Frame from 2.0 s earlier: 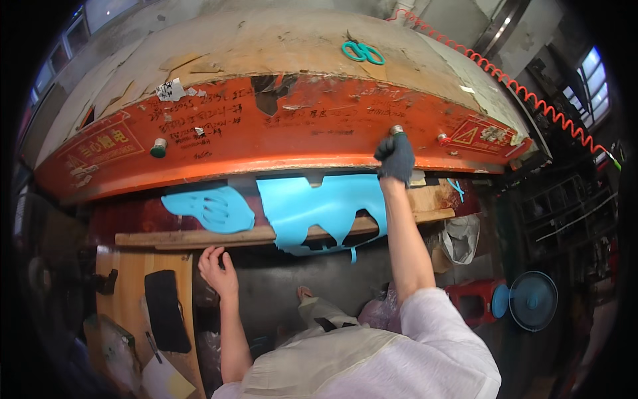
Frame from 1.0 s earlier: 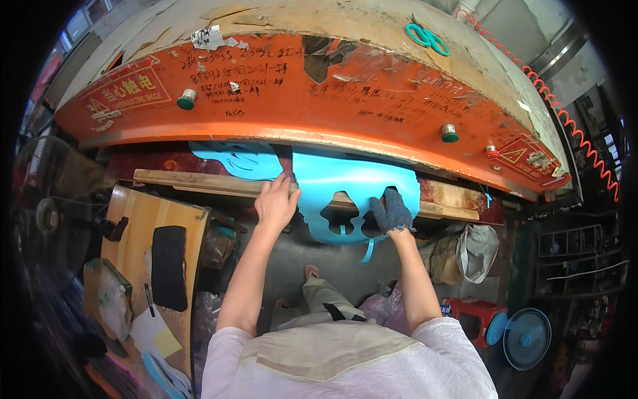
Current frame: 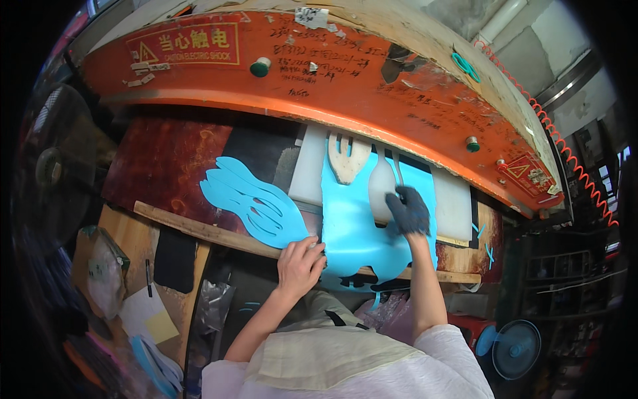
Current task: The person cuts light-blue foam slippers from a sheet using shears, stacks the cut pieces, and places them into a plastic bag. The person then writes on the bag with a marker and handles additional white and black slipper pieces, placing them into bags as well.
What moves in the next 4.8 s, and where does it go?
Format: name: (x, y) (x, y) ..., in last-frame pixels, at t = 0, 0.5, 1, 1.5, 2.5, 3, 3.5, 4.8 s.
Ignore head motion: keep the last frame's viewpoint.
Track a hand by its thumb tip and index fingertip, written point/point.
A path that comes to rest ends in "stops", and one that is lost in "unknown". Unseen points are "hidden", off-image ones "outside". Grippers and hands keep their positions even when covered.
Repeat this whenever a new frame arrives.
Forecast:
light-blue foam sheet: (369, 224) (369, 224) (376, 247) (370, 247) (358, 246) (372, 227) (372, 230) (375, 216)
sole-shaped cutting die: (347, 155) (341, 185) (368, 207) (378, 209) (397, 212) (464, 234) (452, 245) (452, 245)
light-blue slotted foam cutout: hidden hidden hidden hidden (327, 208) (332, 223) (348, 233) (270, 289)
dark red sliding press table with wooden edge: (294, 204) (278, 215) (299, 225) stops
left hand: (322, 260)/(321, 247) (321, 305)/(317, 295) (319, 308)/(315, 302) (322, 252)/(325, 249) (294, 248)/(293, 255) (305, 268)/(305, 278) (360, 270)/(355, 269) (246, 318)/(265, 278)
right hand: (389, 196)/(399, 190) (323, 163)/(354, 153) (356, 185)/(366, 171) unknown

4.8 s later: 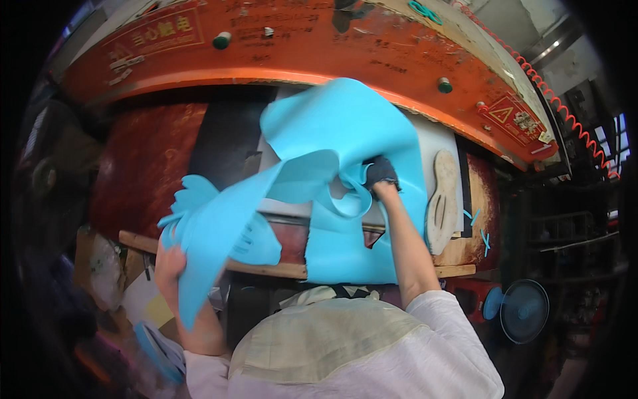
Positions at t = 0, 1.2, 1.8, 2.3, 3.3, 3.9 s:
light-blue foam sheet: (354, 170) (344, 167) (332, 176) (378, 180) (341, 171) (347, 163)
light-blue slotted foam cutout: (224, 224) (324, 247) (317, 245) (302, 252) (296, 237) (305, 232)
left hand: (196, 252)/(222, 216) (317, 279)/(319, 279) (330, 275)/(322, 266) (279, 291)/(279, 277) (298, 254)/(296, 225) (302, 267)/(305, 244)
right hand: (363, 177)/(368, 167) (408, 159)/(408, 166) (332, 251)/(328, 235) (435, 187)/(423, 192) (321, 264)/(322, 232) (339, 231)/(338, 230)

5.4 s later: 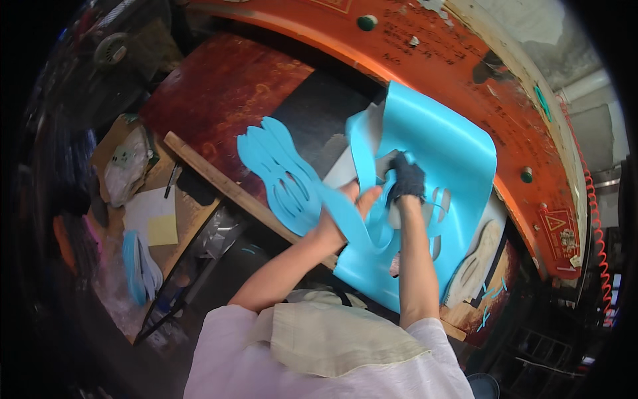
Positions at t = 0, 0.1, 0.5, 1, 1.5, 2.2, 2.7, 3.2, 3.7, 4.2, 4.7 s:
light-blue foam sheet: (429, 195) (439, 186) (441, 183) (430, 179) (434, 190) stops
stack of light-blue cut foam pieces: (279, 175) (279, 175) (279, 175) (279, 175) (279, 175) (279, 175) (288, 182) (290, 186) (292, 186) (266, 202) (246, 247)
light-blue slotted foam cutout: (351, 204) (345, 252) (224, 275) (293, 189) (258, 223) (319, 204) (307, 214) (298, 198) (298, 198) (266, 207) hidden
left hand: (374, 195)/(360, 202) (345, 203)/(339, 207) (195, 214)/(202, 224) (250, 155)/(266, 158) (242, 178)/(260, 176) (300, 176)/(297, 171) (278, 185)/(276, 181) (312, 241)/(290, 214) (318, 241)/(306, 231) (253, 212)/(255, 206) (243, 256)/(235, 224)
right hand: (391, 168)/(393, 162) (404, 152)/(401, 159) (413, 132)/(414, 140) (412, 184)/(417, 176) (331, 196)/(336, 157) (319, 188)/(309, 169) (305, 171)/(312, 152) (296, 170)/(303, 148) (297, 171)/(298, 160) (280, 169)/(272, 167) (248, 226)/(256, 209)

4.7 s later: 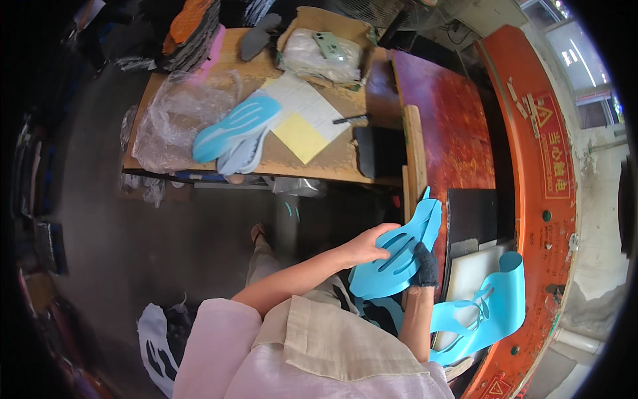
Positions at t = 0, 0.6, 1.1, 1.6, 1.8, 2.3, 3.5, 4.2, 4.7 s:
stack of light-blue cut foam pieces: (399, 251) (305, 208) (325, 174) (324, 181) (296, 153) (246, 146) (256, 138) (258, 138) (224, 117)
blue and white shoe sole: (235, 128) (235, 128) (235, 128) (232, 114) (197, 90) (231, 139) (243, 129) (232, 125) (232, 125)
clear plastic bag: (181, 120) (181, 120) (181, 120) (181, 120) (181, 120) (181, 120) (181, 120) (176, 145) (133, 67)
left hand: (389, 254)/(398, 225) (306, 220)/(320, 187) (291, 152)/(298, 135) (227, 121)/(222, 102) (190, 92)/(190, 86) (228, 127)/(244, 135) (250, 131)/(245, 131) (163, 167)/(166, 159) (121, 60)/(116, 57)
right hand: (418, 242)/(416, 231) (362, 210)/(331, 197) (352, 176)/(343, 162) (354, 188)/(351, 174) (317, 159)/(319, 144) (246, 130)/(263, 133) (261, 142)/(285, 145) (263, 136)/(281, 143) (272, 171)/(282, 166)

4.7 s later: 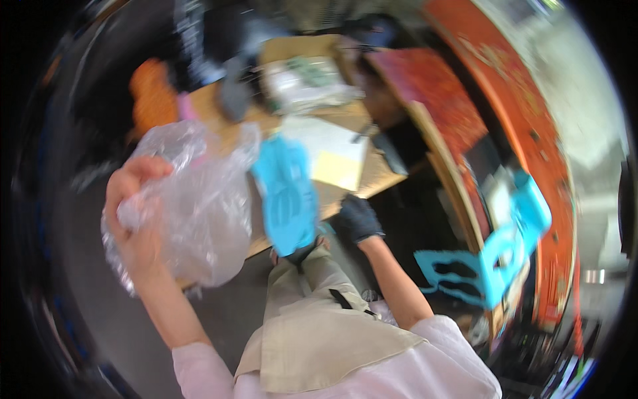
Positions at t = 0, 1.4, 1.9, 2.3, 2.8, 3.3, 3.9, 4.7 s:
sole-shaped cutting die: hidden (520, 279) (520, 279) (507, 279) (507, 279) (519, 289) (442, 268) (149, 356)
clear plastic bag: (189, 204) (415, 231) (477, 251) (471, 257) (470, 256) (476, 264) (367, 318) outside
left hand: (162, 205)/(147, 204) (408, 155)/(413, 147) (477, 238)/(482, 237) (473, 236)/(475, 233) (470, 235)/(470, 232) (478, 235)/(479, 233) (335, 334)/(331, 321) outside/(167, 396)
right hand: (337, 213)/(341, 204) (467, 287)/(464, 286) (511, 290)/(510, 293) (518, 269)/(519, 280) (512, 269)/(519, 271) (527, 287)/(525, 279) (462, 251)/(455, 256) (127, 348)/(129, 363)

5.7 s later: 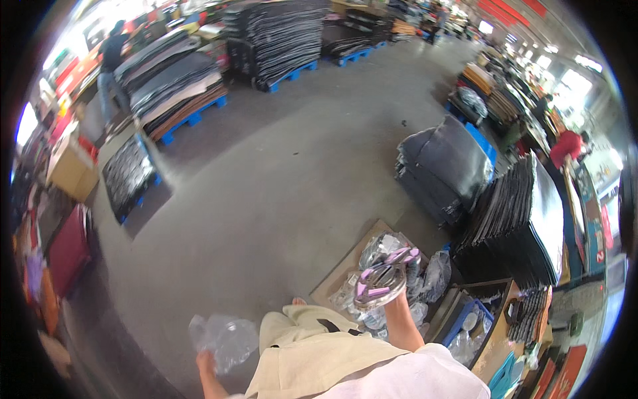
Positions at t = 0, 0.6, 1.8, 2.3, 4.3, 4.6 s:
sole-shaped cutting die: (384, 279) (370, 174) (439, 82) (448, 69) (467, 50) (470, 50)
clear plastic bag: (224, 341) (199, 183) (344, 60) (371, 61) (436, 36) (438, 34)
left hand: (209, 352)/(208, 351) (217, 157)/(213, 158) (365, 66)/(363, 67) (370, 58)/(370, 59) (442, 40)/(441, 40) (442, 41)/(442, 41)
right hand: (405, 259)/(393, 260) (397, 174)/(385, 164) (452, 85)/(448, 81) (456, 72)/(453, 69) (472, 53)/(471, 52) (474, 53)/(473, 52)

